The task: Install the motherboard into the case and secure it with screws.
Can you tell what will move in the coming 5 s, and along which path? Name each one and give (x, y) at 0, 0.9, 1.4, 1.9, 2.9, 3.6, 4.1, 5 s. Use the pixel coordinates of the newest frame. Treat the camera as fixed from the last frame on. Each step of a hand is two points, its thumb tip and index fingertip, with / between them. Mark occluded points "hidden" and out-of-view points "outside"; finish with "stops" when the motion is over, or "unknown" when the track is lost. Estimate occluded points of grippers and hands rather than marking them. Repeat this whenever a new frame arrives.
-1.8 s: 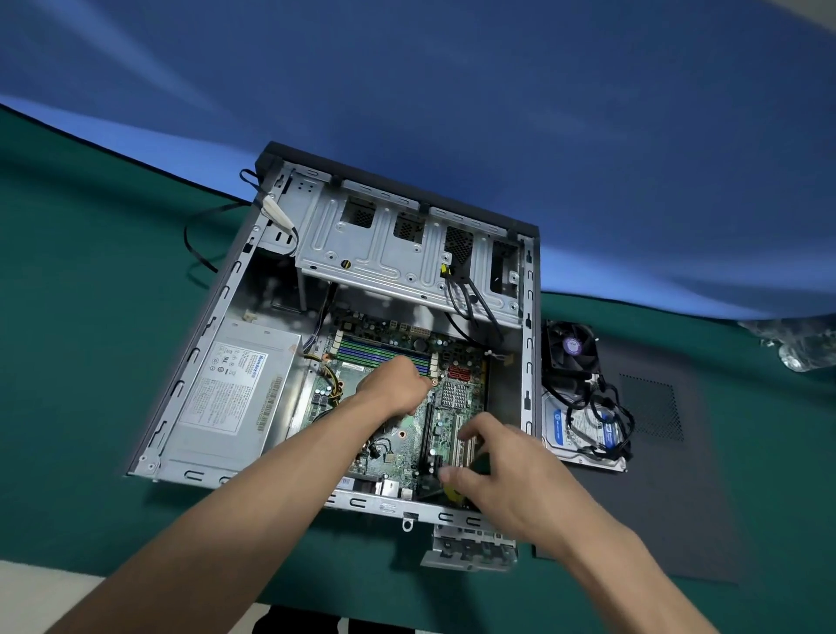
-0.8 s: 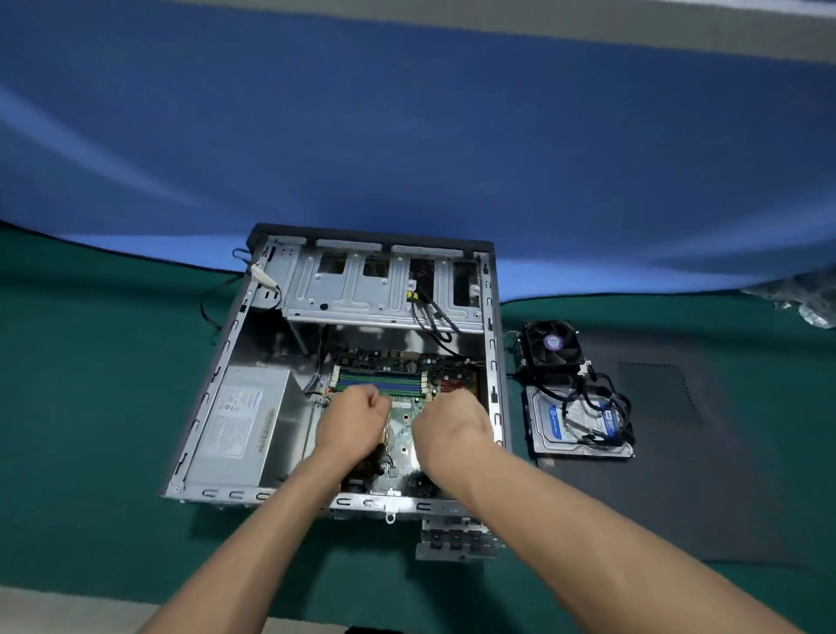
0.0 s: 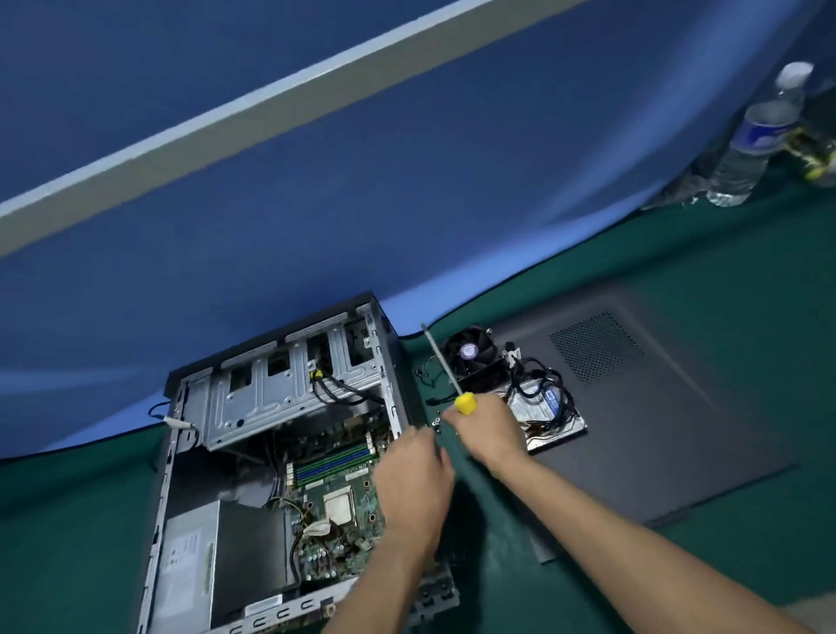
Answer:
yellow and green screwdriver: (465, 403) (459, 411) (456, 408) (451, 406) (454, 416) (466, 409) (447, 352) (361, 337)
left hand: (437, 440)/(435, 454) (431, 453)/(423, 457) (435, 455)/(425, 456) (428, 452)/(424, 465) (432, 456)/(423, 465) (435, 440)/(426, 454) (407, 358)/(417, 347) (261, 335)/(267, 334)
right hand: (443, 410)/(448, 422) (457, 423)/(467, 427) (471, 417)/(468, 421) (463, 417)/(462, 419) (469, 420)/(466, 421) (456, 429)/(460, 440) (406, 354)/(412, 363) (344, 349)/(360, 355)

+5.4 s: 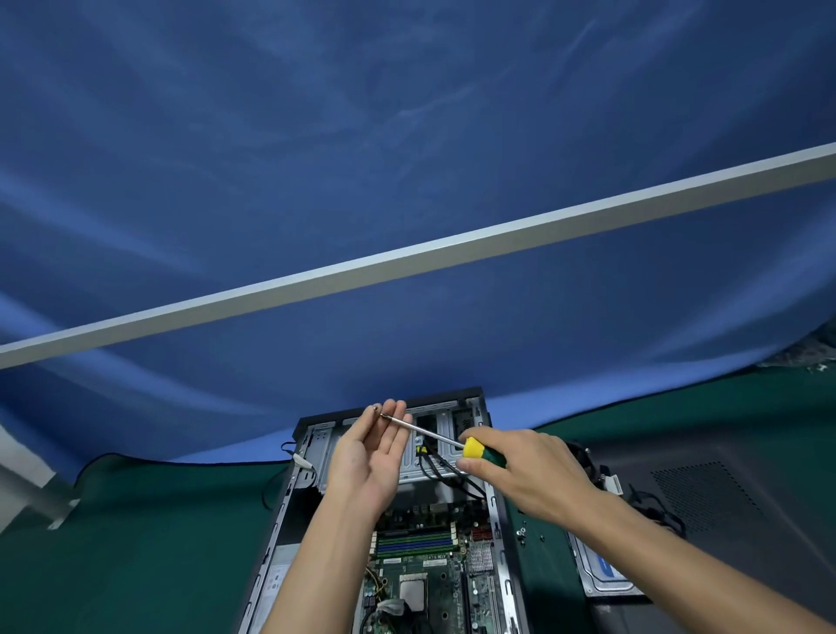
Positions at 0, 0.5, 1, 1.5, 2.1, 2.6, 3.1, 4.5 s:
yellow and green screwdriver: (473, 448) (445, 444) (366, 415) (354, 429) (372, 470) (377, 517) (367, 525) (331, 519)
small metal screw: (380, 414) (359, 421) (299, 431) (299, 444) (328, 496) hidden hidden hidden
left hand: (381, 406)/(391, 405) (358, 420)/(371, 417) (309, 431)/(313, 429) (329, 443)/(341, 442) (310, 477)/(321, 488) (324, 508)/(330, 515) (320, 517)/(327, 526) (318, 511)/(321, 518)
right hand: (455, 451)/(463, 438) (424, 449)/(444, 450) (390, 411)/(400, 392) (371, 405)/(383, 409) (389, 445)/(396, 445) (388, 490)/(392, 489) (376, 503)/(381, 502) (323, 509)/(329, 493)

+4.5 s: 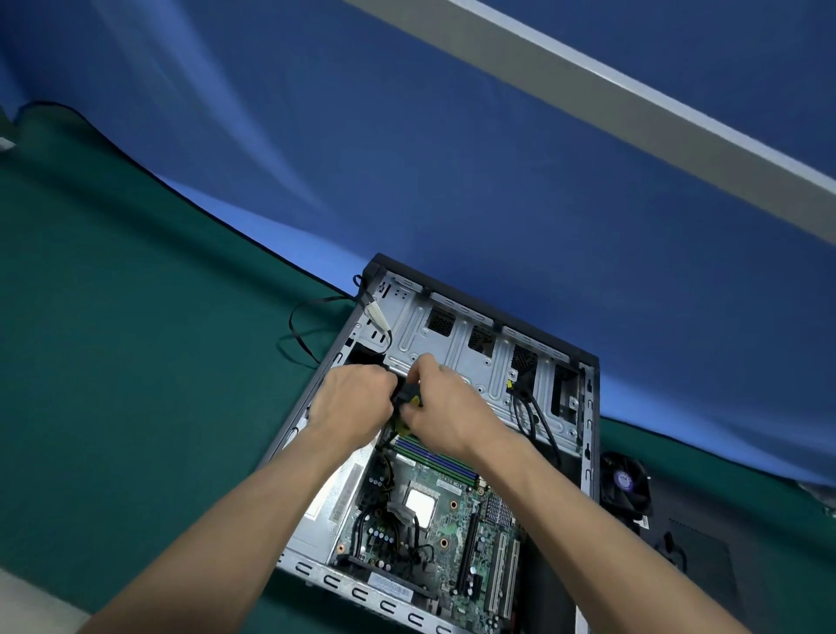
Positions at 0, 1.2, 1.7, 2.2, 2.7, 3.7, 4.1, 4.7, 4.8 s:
yellow and green screwdriver: (405, 416) (415, 429) (415, 432) (415, 432) (410, 432) (405, 432) (419, 432) stops
right hand: (401, 399)/(412, 383) (431, 384)/(445, 390) (418, 413)/(434, 392) (421, 408)/(439, 375) (418, 399)/(435, 377) (415, 384)/(429, 385) (433, 405)/(451, 394) (420, 422)/(446, 379) (428, 403)/(453, 385)

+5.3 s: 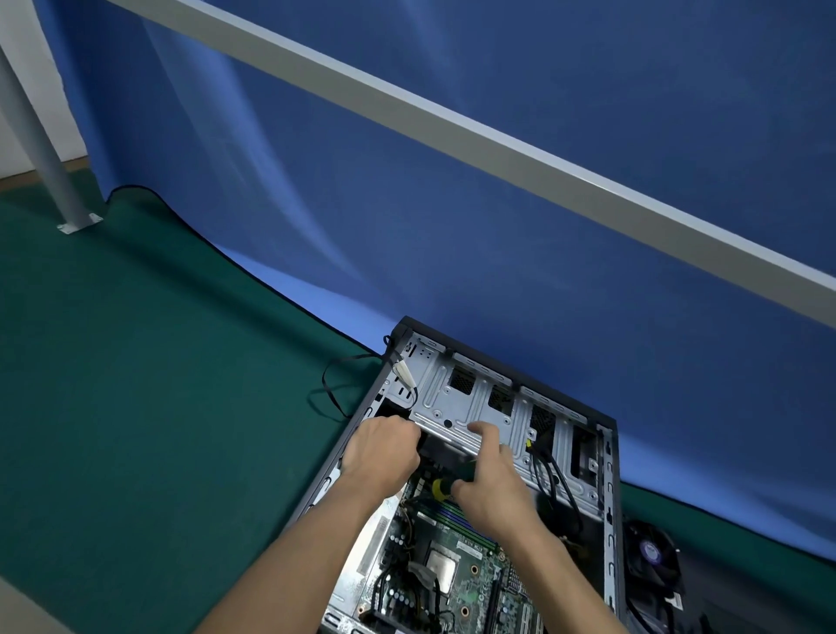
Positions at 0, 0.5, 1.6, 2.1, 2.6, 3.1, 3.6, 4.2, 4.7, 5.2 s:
yellow and green screwdriver: (440, 489) (434, 483) (434, 482) (436, 489) (525, 563) outside outside (578, 583) (596, 601) outside
left hand: (390, 443)/(398, 454) (396, 442)/(403, 453) (399, 441)/(405, 449) (375, 472)/(389, 468) (396, 495)/(398, 487) (616, 603)/outside (621, 613)/outside (615, 603)/(635, 631) (616, 600)/(630, 631) (666, 623)/(655, 631)
right hand: (452, 479)/(463, 431) (436, 457)/(455, 436) (444, 442)/(459, 445) (449, 451)/(463, 458) (536, 576)/(548, 538) outside outside (568, 581)/(568, 594) (576, 597)/(577, 616) outside

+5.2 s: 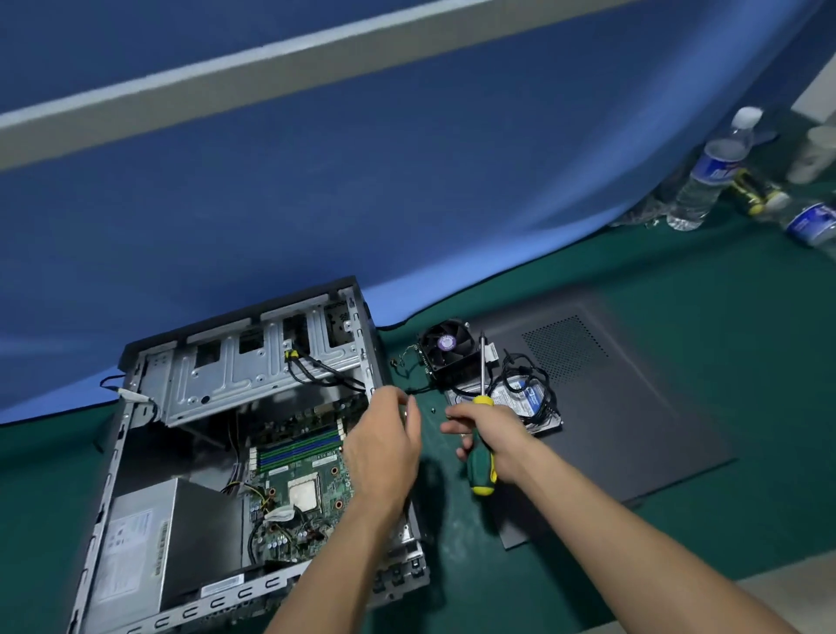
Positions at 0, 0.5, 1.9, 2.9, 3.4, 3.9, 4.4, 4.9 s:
yellow and green screwdriver: (483, 405) (452, 425) (418, 405) (422, 392) (388, 389) (363, 425) (345, 421) (242, 406)
small metal screw: hidden hidden hidden hidden hidden (247, 398) (234, 397) (167, 399)
left hand: (411, 396)/(406, 408) (390, 419)/(387, 436) (391, 423)/(388, 442) (373, 390)/(397, 426) (300, 388)/(322, 390) (234, 396)/(265, 390) (227, 391)/(253, 392) (161, 390)/(182, 394)
right hand: (444, 414)/(444, 417) (439, 432)/(432, 441) (413, 412)/(416, 421) (391, 402)/(390, 414) (364, 391)/(370, 404) (330, 436)/(375, 449) (309, 434)/(349, 447) (209, 416)/(249, 437)

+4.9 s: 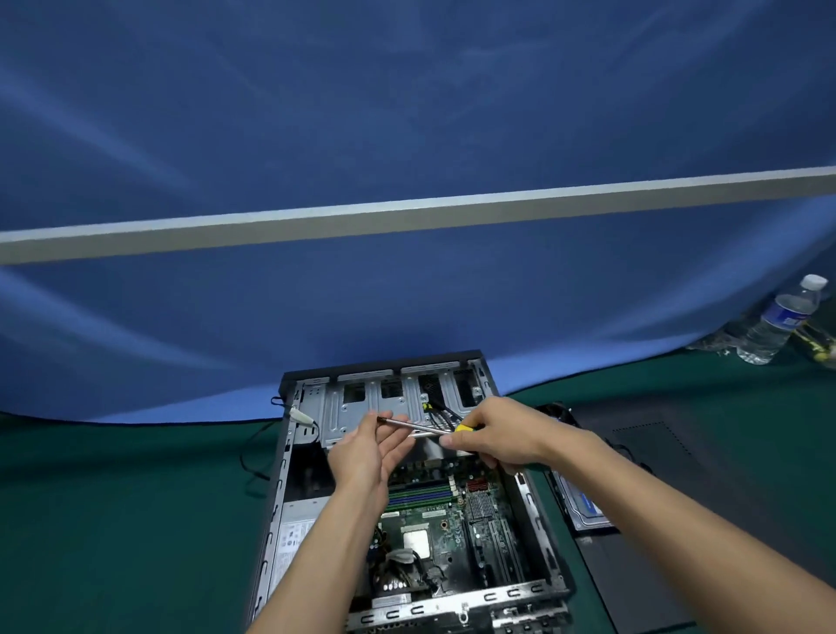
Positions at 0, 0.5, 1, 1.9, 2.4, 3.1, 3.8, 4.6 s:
yellow and green screwdriver: (462, 433) (406, 428) (409, 417) (412, 454) (376, 524) (373, 540) (355, 552) (360, 562)
small metal screw: (379, 418) (334, 433) (350, 447) (365, 500) (340, 594) (346, 600) hidden hidden
left hand: (374, 411)/(393, 417) (337, 430)/(350, 435) (363, 445)/(374, 448) (344, 476)/(346, 483) (337, 476)/(338, 497) (336, 478)/(330, 498) stops
right hand: (434, 436)/(466, 459) (432, 421)/(428, 391) (428, 384)/(443, 385) (423, 412)/(433, 412) (374, 482)/(383, 481) (373, 503)/(378, 499) (350, 532)/(355, 518) (350, 543)/(360, 518)

